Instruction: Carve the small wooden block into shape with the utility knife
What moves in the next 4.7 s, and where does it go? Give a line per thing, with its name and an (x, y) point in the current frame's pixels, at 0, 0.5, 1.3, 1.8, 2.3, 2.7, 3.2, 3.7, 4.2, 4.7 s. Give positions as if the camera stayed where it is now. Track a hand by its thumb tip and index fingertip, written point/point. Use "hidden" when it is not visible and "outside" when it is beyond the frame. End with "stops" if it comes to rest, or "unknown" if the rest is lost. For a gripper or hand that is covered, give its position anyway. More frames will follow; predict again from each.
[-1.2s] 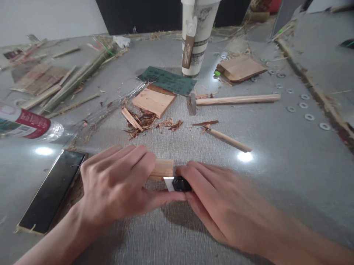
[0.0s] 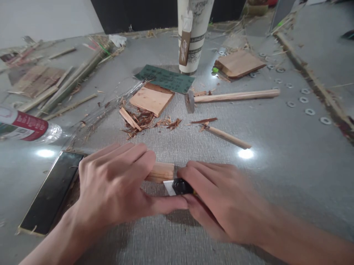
small wooden block: (155, 172) (156, 169) (163, 177) (169, 159) (178, 154) (170, 154) (167, 150) (168, 149) (168, 148) (165, 150)
yellow and black utility knife: (194, 191) (194, 184) (211, 157) (217, 157) (216, 171) (200, 185) (198, 179) (198, 180) (197, 176) (198, 171)
left hand: (184, 188)/(145, 179) (185, 188)/(150, 170) (162, 184)/(173, 170) (160, 175)/(176, 150) (182, 175)/(192, 144) (200, 185)/(181, 143) (196, 187)/(176, 139) (193, 185)/(175, 137) (197, 180)/(173, 137) (195, 172)/(170, 142)
right hand: (185, 193)/(184, 193) (187, 185)/(188, 189) (202, 159)/(198, 160) (207, 156)/(197, 154) (208, 173)/(202, 172) (198, 182)/(191, 180) (192, 180)/(185, 173) (192, 180)/(191, 180) (193, 176)/(190, 178) (194, 173)/(188, 173)

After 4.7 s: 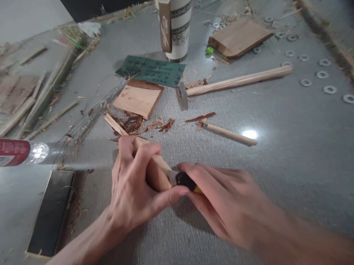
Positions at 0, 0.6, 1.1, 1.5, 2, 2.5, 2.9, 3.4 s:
small wooden block: (155, 166) (156, 164) (155, 170) (156, 167) (156, 170) (156, 173) (160, 165) (156, 171)
yellow and black utility knife: (195, 186) (196, 197) (197, 186) (197, 198) (197, 201) (202, 196) (205, 193) (202, 203)
left hand: (191, 190)/(160, 152) (199, 207)/(161, 150) (190, 187)/(160, 155) (199, 210)/(160, 153) (199, 213)/(161, 157) (200, 208)/(161, 161) (168, 183)/(172, 157) (193, 212)/(168, 170)
right hand: (190, 190)/(184, 187) (189, 199)/(182, 195) (193, 186)/(186, 183) (190, 201)/(185, 196) (188, 202)/(186, 201) (193, 195)/(188, 192) (196, 194)/(197, 196) (189, 208)/(189, 200)

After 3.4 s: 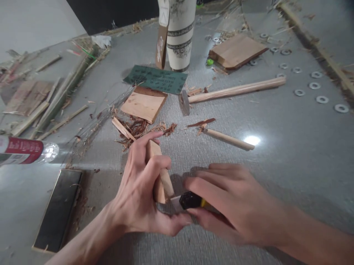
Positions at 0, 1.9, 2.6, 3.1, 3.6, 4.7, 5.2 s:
small wooden block: (160, 172) (159, 168) (158, 172) (154, 169) (153, 164) (154, 170) (150, 173)
yellow and black utility knife: (202, 202) hidden (240, 87) (208, 160) (231, 181) (191, 204) (190, 206)
left hand: (193, 210)/(171, 171) (178, 182)/(168, 167) (178, 184)/(167, 166) (178, 185)/(164, 165) (176, 175)/(163, 159) (193, 225)/(165, 167) (188, 222)/(161, 169)

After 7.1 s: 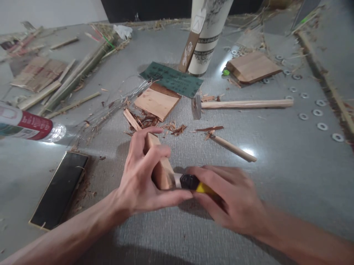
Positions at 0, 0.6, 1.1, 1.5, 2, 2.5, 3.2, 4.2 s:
yellow and black utility knife: (201, 187) (199, 195) (199, 191) (199, 194) (199, 194) (199, 192) (199, 195) (199, 200)
left hand: (194, 192)/(170, 159) (198, 208)/(173, 153) (196, 199)/(172, 156) (196, 201)/(173, 154) (197, 203)/(173, 153) (197, 198)/(171, 155) (194, 206)/(169, 154) (197, 210)/(176, 156)
right hand: (195, 190)/(188, 179) (191, 202)/(183, 186) (192, 196)/(184, 182) (192, 200)/(184, 184) (192, 200)/(184, 185) (191, 200)/(183, 184) (192, 201)/(185, 186) (191, 213)/(182, 191)

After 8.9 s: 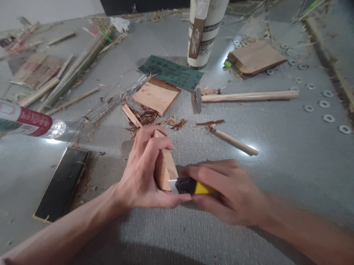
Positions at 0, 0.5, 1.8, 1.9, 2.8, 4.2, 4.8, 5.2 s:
small wooden block: (165, 162) (165, 162) (166, 163) (166, 163) (167, 162) (169, 167) (173, 172) (172, 169)
yellow and black utility knife: (199, 188) (200, 191) (200, 194) (200, 194) (200, 195) (203, 189) (206, 198) (206, 196)
left hand: (195, 198)/(176, 151) (195, 200)/(176, 150) (196, 200)/(176, 151) (196, 201)/(176, 150) (200, 208)/(177, 151) (190, 201)/(181, 161) (190, 206)/(185, 164) (189, 213)/(183, 162)
right hand: (190, 199)/(184, 183) (191, 202)/(184, 185) (189, 204)/(184, 188) (192, 203)/(184, 189) (192, 204)/(183, 189) (191, 205)/(186, 187) (196, 215)/(193, 200) (194, 208)/(197, 199)

